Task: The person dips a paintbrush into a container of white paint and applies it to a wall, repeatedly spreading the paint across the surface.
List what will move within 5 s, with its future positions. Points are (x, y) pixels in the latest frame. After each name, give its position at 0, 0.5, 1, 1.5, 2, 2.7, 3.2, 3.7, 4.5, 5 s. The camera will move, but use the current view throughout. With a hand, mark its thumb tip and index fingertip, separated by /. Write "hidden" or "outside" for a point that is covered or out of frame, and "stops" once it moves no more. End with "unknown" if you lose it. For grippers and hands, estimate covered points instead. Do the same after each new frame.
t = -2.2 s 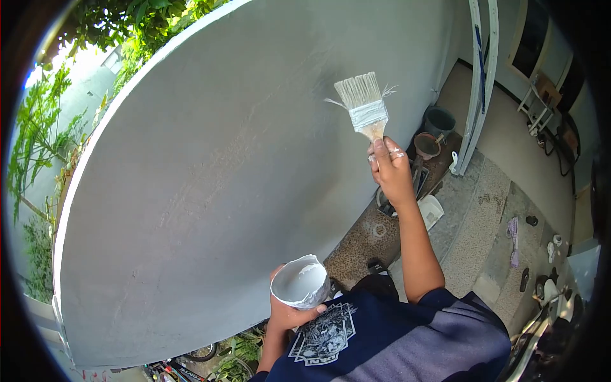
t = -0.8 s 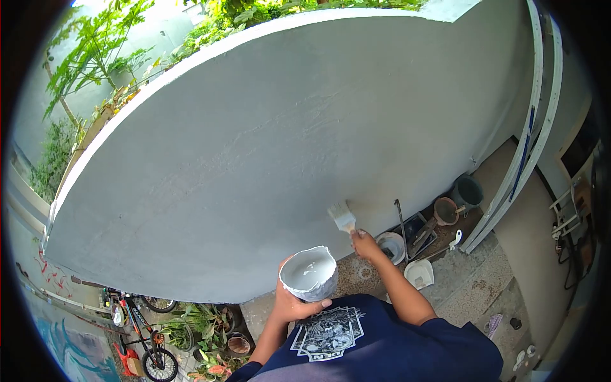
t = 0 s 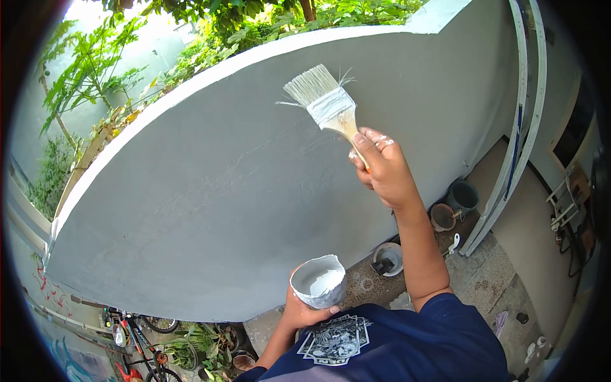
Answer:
wide paintbrush with wooden handle: (331, 108) (357, 241) (327, 113) (358, 251) (333, 103) (347, 215) (339, 158) (328, 87) (381, 45) (294, 89)
white paint-coated plastic cup: (319, 282) (315, 280) (323, 280) (333, 273) (333, 269) (327, 271) (320, 273) (314, 269) (279, 275) (266, 276)
left hand: (337, 310)/(314, 266) (334, 307)/(316, 267) (342, 309)/(319, 264) (349, 301)/(331, 257) (349, 297)/(334, 254) (347, 299)/(330, 258) (338, 299)/(319, 258) (329, 299)/(312, 255) (282, 306)/(282, 256) (263, 305)/(269, 257)
right hand: (355, 136)/(343, 143) (360, 243)/(359, 249) (354, 138)/(348, 160) (361, 252)/(364, 259) (356, 132)/(346, 145) (359, 225)/(353, 232) (365, 172)/(362, 183) (360, 112)/(352, 121) (403, 78)/(382, 83) (301, 112)/(310, 143)

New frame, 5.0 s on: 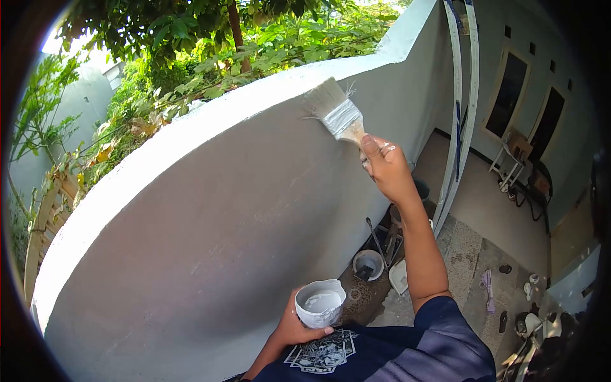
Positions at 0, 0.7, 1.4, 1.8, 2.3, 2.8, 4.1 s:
wide paintbrush with wooden handle: (342, 118) (368, 123) (360, 237) (359, 88) (355, 130) (373, 84) (356, 228)
white paint-coated plastic cup: (321, 304) (300, 314) (297, 318) (294, 319) (306, 312) (317, 305) (368, 273)
left hand: (332, 331)/(314, 286) (313, 341)/(294, 297) (309, 344)/(290, 300) (310, 346)/(291, 303) unknown
right hand: (357, 140)/(358, 166) (379, 141)/(377, 162) (375, 239)/(379, 228) (395, 104)/(393, 91) (374, 157)/(373, 150) (398, 106)/(395, 99) (366, 234)/(365, 240)

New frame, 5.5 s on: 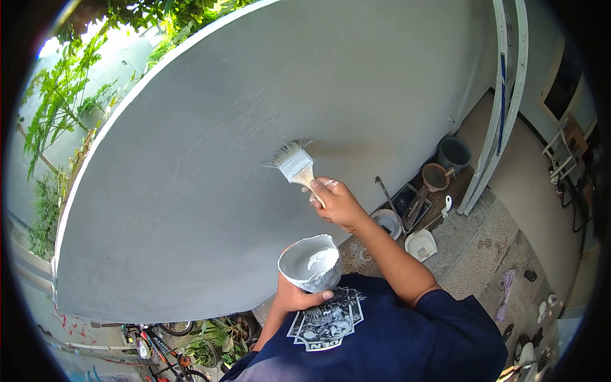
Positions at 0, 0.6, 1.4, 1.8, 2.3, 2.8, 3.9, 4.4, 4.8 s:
wide paintbrush with wooden handle: (297, 166) (314, 217) (289, 183) (340, 231) (301, 199) (322, 198) (319, 181) (332, 224) (277, 184)
white paint-coated plastic cup: (310, 265) (291, 269) (259, 260) (252, 253) (260, 246) (272, 254) (272, 267) stops
left hand: (332, 294)/(307, 246) (314, 295)/(291, 256) (278, 285)/(266, 252) (269, 282)/(260, 247) (274, 273)/(268, 239) (291, 280)/(278, 247) (295, 287)/(277, 263) stops
right hand: (313, 184)/(305, 194) (322, 229)/(318, 234) (302, 197)/(300, 208) (339, 234)/(342, 242) (311, 210)/(308, 220) (329, 210)/(333, 219) (328, 194)/(326, 211) (334, 227)/(337, 239) (290, 197)/(294, 209)

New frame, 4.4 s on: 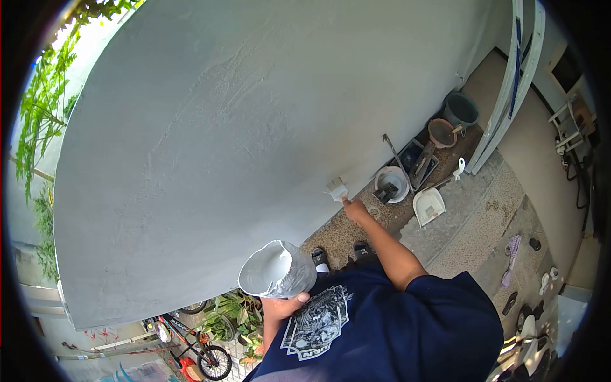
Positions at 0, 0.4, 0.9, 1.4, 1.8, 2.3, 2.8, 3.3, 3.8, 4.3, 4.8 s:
wide paintbrush with wooden handle: (339, 192) (270, 164) (345, 197) (293, 128) (310, 157) (326, 169) (261, 79) (330, 175) (257, 45) (339, 175) (268, 59)
right hand: (341, 197)/(345, 208) (288, 180)/(294, 192) (343, 200)/(348, 212) (303, 155)/(306, 174) (316, 168)/(315, 173) (330, 173)/(335, 187) (278, 100)/(288, 122) (333, 180)/(336, 189) (280, 68)/(278, 93) (341, 179)/(344, 189) (289, 77)/(291, 103)

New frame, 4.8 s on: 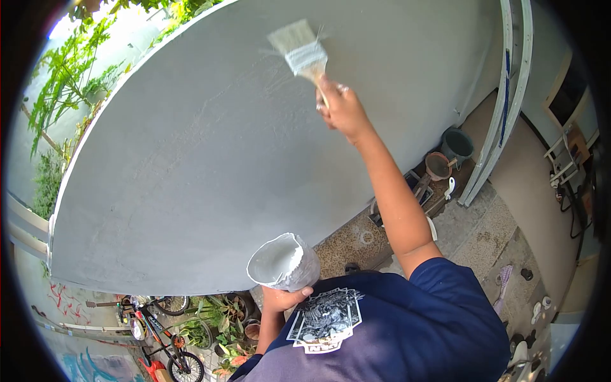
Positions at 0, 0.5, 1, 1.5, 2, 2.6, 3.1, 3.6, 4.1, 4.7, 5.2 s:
wide paintbrush with wooden handle: (306, 58) (325, 177) (304, 133) (320, 176) (300, 143) (315, 130) (330, 188) (324, 122) (337, 208) (328, 55) (313, 224)
white paint-coated plastic cup: (284, 263) (277, 266) (281, 260) (278, 260) (283, 258) (276, 256) (275, 256) (276, 260) (279, 259) (254, 260) (247, 278)
left hand: (309, 290)/(289, 255) (304, 290)/(283, 259) (308, 288)/(288, 251) (306, 288)/(285, 252) (311, 287)/(289, 245) (305, 284)/(282, 244) (304, 285)/(280, 243) (306, 286)/(280, 245) (306, 286)/(282, 246) (268, 290)/(256, 246) (249, 306)/(246, 258)
right hand: (323, 77)/(321, 102) (330, 182)/(331, 198) (309, 147)/(311, 160) (324, 182)/(329, 197) (303, 155)/(305, 169) (327, 147)/(331, 169) (336, 195)/(338, 210) (340, 145)/(340, 165) (340, 213)/(343, 225) (343, 82)/(339, 115) (318, 222)/(328, 233)

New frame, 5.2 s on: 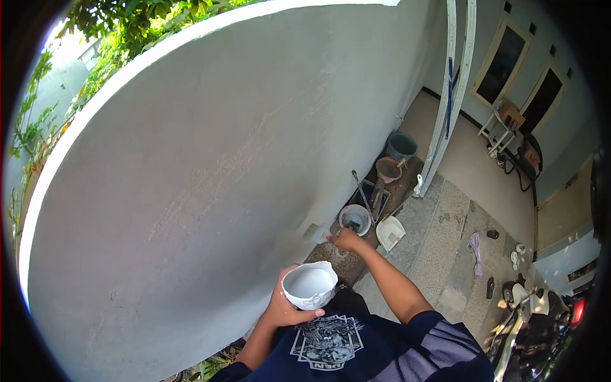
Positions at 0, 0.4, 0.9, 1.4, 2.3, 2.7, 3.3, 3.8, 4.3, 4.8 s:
wide paintbrush with wooden handle: (321, 234) (336, 58) (320, 241) (351, 111) (405, 226) (359, 276) (325, 283) (298, 260) (295, 246) (324, 223)
white paint-coated plastic cup: (310, 286) (299, 300) (283, 311) (293, 306) (314, 272) (318, 268) (307, 267) (294, 258) (283, 249) (299, 231)
left hand: (322, 312)/(302, 267) (312, 329)/(294, 283) (300, 337)/(279, 294) (307, 333)/(288, 287) (334, 300)/(294, 253) (334, 288)/(296, 251) (316, 286)/(284, 253) (307, 279)/(268, 243) (302, 265)/(254, 235) (311, 253)/(273, 217)
right hand: (327, 230)/(336, 238) (357, 95)/(353, 125) (325, 240)/(333, 248) (367, 135)/(356, 159) (442, 243)/(440, 225) (429, 290)/(418, 267) (384, 309)/(363, 288) (359, 292)/(338, 267) (358, 281)/(337, 258) (389, 257)/(370, 234)

